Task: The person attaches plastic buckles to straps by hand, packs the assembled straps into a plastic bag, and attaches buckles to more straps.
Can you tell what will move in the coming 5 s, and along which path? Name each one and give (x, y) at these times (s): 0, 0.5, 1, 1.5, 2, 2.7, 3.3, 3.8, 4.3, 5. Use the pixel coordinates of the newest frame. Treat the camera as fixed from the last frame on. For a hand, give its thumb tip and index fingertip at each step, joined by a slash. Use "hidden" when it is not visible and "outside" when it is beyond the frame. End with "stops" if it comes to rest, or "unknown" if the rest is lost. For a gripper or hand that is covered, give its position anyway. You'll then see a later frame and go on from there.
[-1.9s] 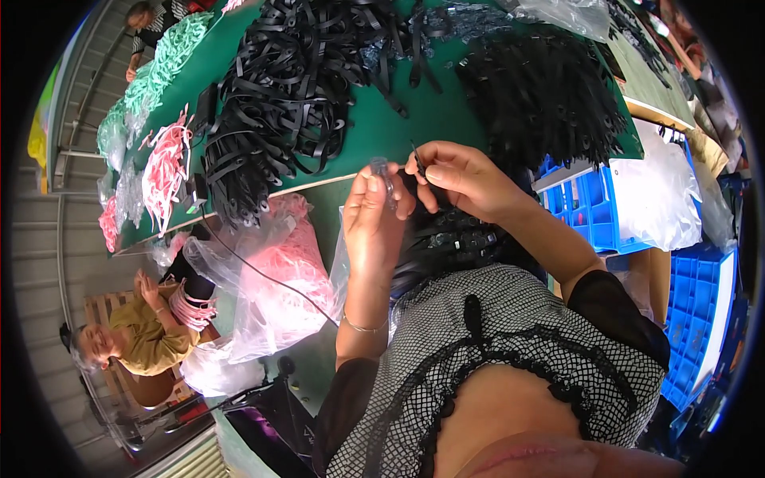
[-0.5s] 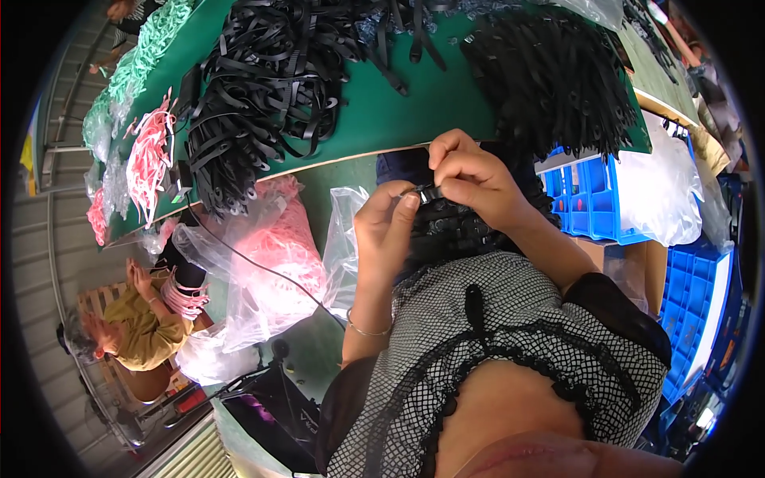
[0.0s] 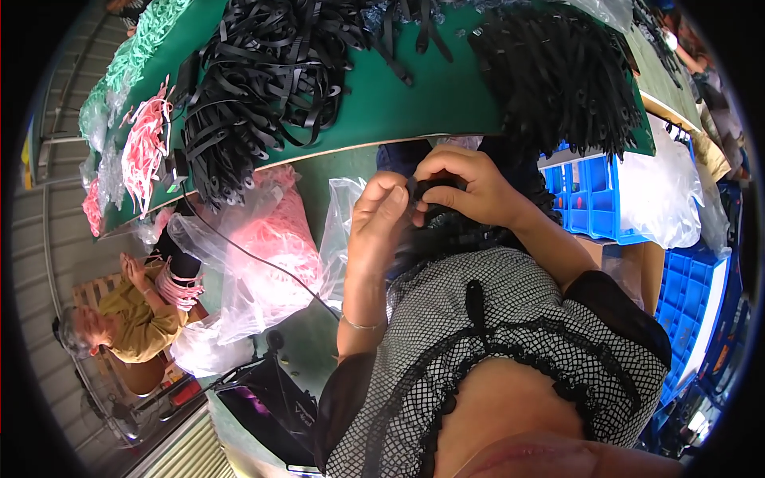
bundle of black straps with buckles: (452, 233) (452, 233) (452, 233) (452, 233) (452, 233) (452, 233) (452, 233) (456, 228) (449, 231) (332, 224)
black strap: (440, 183) (431, 195) (434, 195) hidden hidden (454, 209) (502, 212) hidden hidden hidden
translucent plastic buckle: (411, 192) (412, 208) hidden hidden hidden (426, 225) (462, 210) hidden hidden hidden
left hand: (400, 189)/(410, 184) (402, 202)/(407, 207) (406, 200)/(413, 199) (430, 213)/(433, 223) (411, 228)/(416, 221) (410, 220)/(425, 215) (393, 244)/(389, 223) (415, 244)/(398, 192) (412, 267)/(392, 213) (373, 241)/(364, 226)
right hand: (429, 194)/(424, 181) (426, 205)/(420, 194) (419, 211)/(419, 188) (428, 213)/(441, 229) (439, 229)/(447, 239) (444, 230)/(436, 205) (512, 225)/(504, 200) (514, 235)/(509, 193) (523, 238)/(513, 207) (358, 204)/(335, 187)

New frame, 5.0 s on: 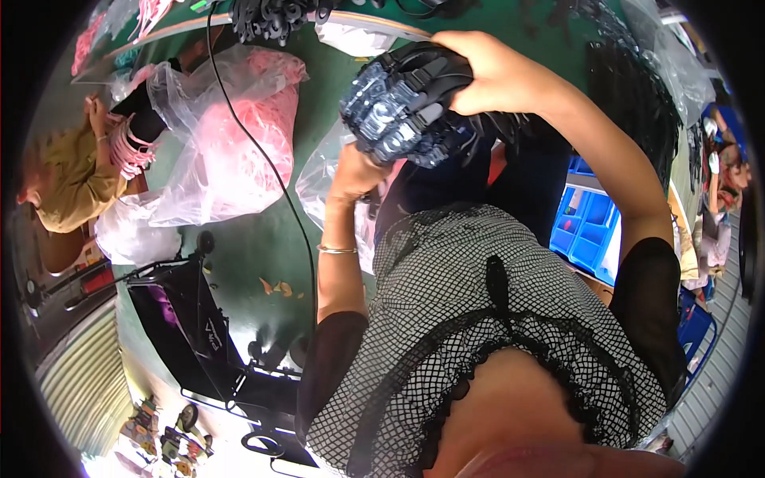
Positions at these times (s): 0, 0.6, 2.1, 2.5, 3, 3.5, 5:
bundle of black straps with buckles: (400, 108) (344, 185) (357, 187) (374, 157) (363, 167) (352, 186) (346, 167)
clear plastic bag: (325, 182) (325, 182) (325, 182) (325, 182) (349, 189) (305, 189) (292, 203)
left hand: (395, 160)/(393, 140) (335, 211)/(327, 201) (362, 203)/(335, 198) (342, 200)/(320, 186) (322, 180)/(303, 170) (372, 119)/(368, 116) (373, 143)/(370, 132)
right hand: (454, 100)/(430, 71) (393, 171)/(383, 165) (395, 168)/(390, 165) (406, 145)/(401, 141) (398, 157)/(392, 152) (370, 174)/(372, 144) (370, 154)/(358, 133)

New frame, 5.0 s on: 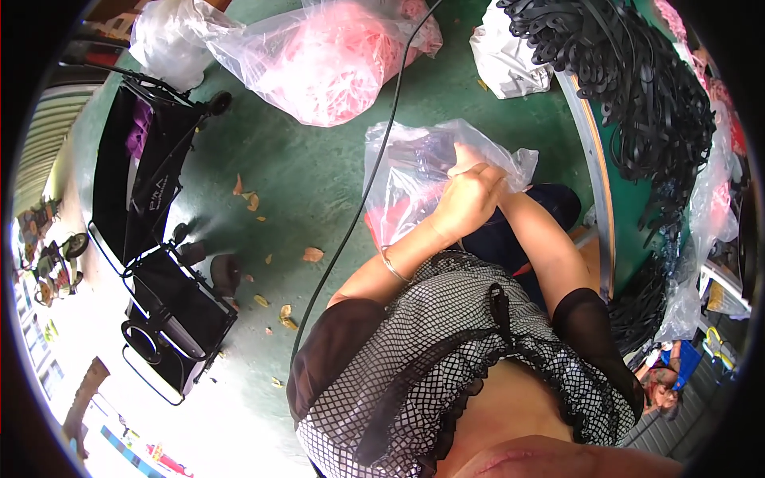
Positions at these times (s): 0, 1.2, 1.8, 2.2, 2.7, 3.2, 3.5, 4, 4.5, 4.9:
clear plastic bag: (424, 173) (448, 178) (482, 171) (460, 160) (419, 171) (474, 173) (596, 255) stops
left hand: (498, 183)/(501, 173) (432, 127)/(429, 125) (467, 182)/(478, 173) (420, 185)/(419, 165) (345, 201)/(354, 190) (472, 166)/(469, 162) (571, 227)/(575, 225) (638, 243)/(640, 243) (648, 214)/(656, 208) (650, 207)/(655, 200)
right hand: (450, 168)/(452, 143) (474, 183)/(468, 170) (492, 188)/(489, 178) (506, 161)/(527, 139) (481, 147)/(487, 127) (647, 269)/(650, 270) (646, 267)/(647, 265) (631, 260)/(635, 265) (631, 259)/(636, 262) (646, 268)/(646, 264)

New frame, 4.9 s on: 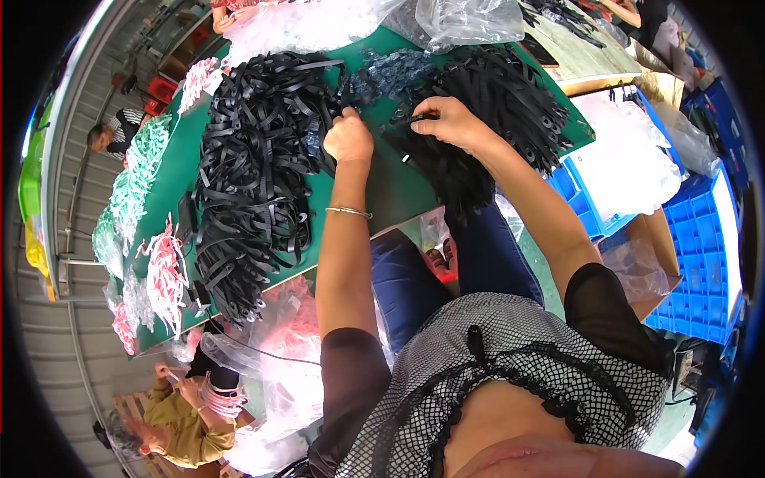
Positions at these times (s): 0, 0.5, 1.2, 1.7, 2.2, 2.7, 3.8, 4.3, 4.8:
black strap: (424, 117) (447, 80) (417, 231) (422, 245) (421, 249) (421, 258) (424, 258) (422, 260) (413, 257)
black strap: hidden hidden (429, 207) (429, 222) (423, 238) (414, 236) (419, 245) (419, 248) (451, 250)
translucent plastic buckle: (354, 112) (347, 128) (398, 230) (404, 245) (412, 254) (415, 269) (418, 267) (417, 267) (422, 261)
left hand: (361, 123)/(350, 118) (346, 144)/(346, 139) (400, 231)/(428, 232) (388, 241)/(414, 242) (412, 252)/(407, 250) (407, 259)/(410, 254) (408, 266)/(424, 265) (411, 265)/(423, 262) (426, 273)/(421, 267)
right hand: (414, 129)/(416, 120) (445, 52)/(436, 49) (435, 231)/(426, 222) (432, 244)/(420, 231) (423, 241)/(420, 230) (425, 274)/(416, 249) (424, 272)/(416, 253) (423, 270)/(415, 250) (426, 262)/(435, 264)

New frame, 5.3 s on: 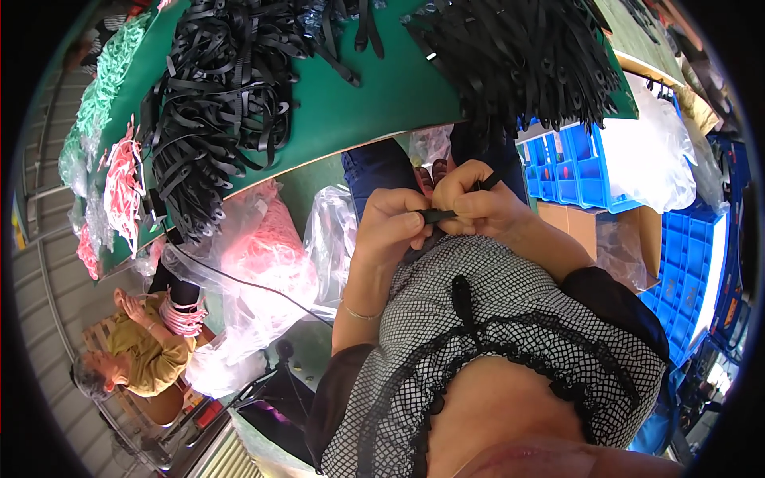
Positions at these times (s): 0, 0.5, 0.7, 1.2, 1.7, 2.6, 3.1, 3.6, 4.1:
black strap: (436, 216) (441, 190) (442, 190) (437, 177) hidden hidden hidden hidden hidden
black strap: (488, 183) (482, 188) (489, 181) (472, 174) (433, 168) (442, 180) (442, 188) (433, 185) (437, 183)
translucent plastic buckle: (428, 192) (427, 202) (425, 200) (394, 175) (405, 177) (415, 187) (425, 196) (415, 193) (420, 191)
left hand: (415, 216)/(425, 224) (422, 192)/(436, 201) (413, 198)/(430, 204) (371, 179)/(394, 172) (379, 175)/(415, 186) (402, 180)/(419, 196) (420, 202)/(423, 198) (405, 190)/(414, 180) (418, 195)/(414, 197)
right hand: (456, 206)/(475, 219) (434, 215)/(428, 190) (437, 209)/(430, 185) (432, 192)/(431, 169) (437, 173)/(427, 164) (435, 185)/(426, 172) (457, 168)/(450, 185) (428, 194)/(420, 181) (426, 206)/(418, 183)

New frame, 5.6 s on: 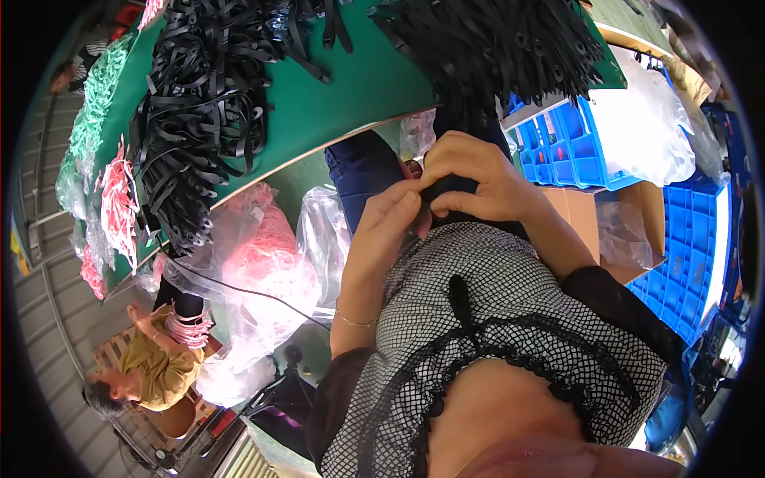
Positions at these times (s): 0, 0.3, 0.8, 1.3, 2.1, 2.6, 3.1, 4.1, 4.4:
black strap: (442, 186) (445, 185) (482, 189) hidden hidden hidden hidden hidden hidden
translucent plastic buckle: hidden (423, 201) (445, 194) hidden hidden hidden hidden hidden hidden
black strap: hidden hidden hidden hidden outside outside (446, 117) (445, 155) (437, 160)
black strap: hidden hidden hidden hidden outside outside (472, 97) (440, 142) (446, 148)
translucent plastic buckle: hidden hidden hidden hidden hidden (350, 3) (434, 139) (426, 158) (421, 164)
left hand: (416, 189)/(437, 193) (415, 201)/(433, 198) (373, 226)/(370, 217) (358, 197)/(349, 190) (343, 3)/outside (331, 14)/(332, 3) (423, 137)/(430, 132) (412, 143)/(422, 150) (411, 158)/(412, 155)
right hand: (438, 204)/(427, 181) (441, 201)/(434, 178) (483, 198)/(483, 181) (425, 45)/(431, 33) outside outside (466, 118)/(446, 116) (441, 151)/(442, 139) (449, 151)/(443, 152)

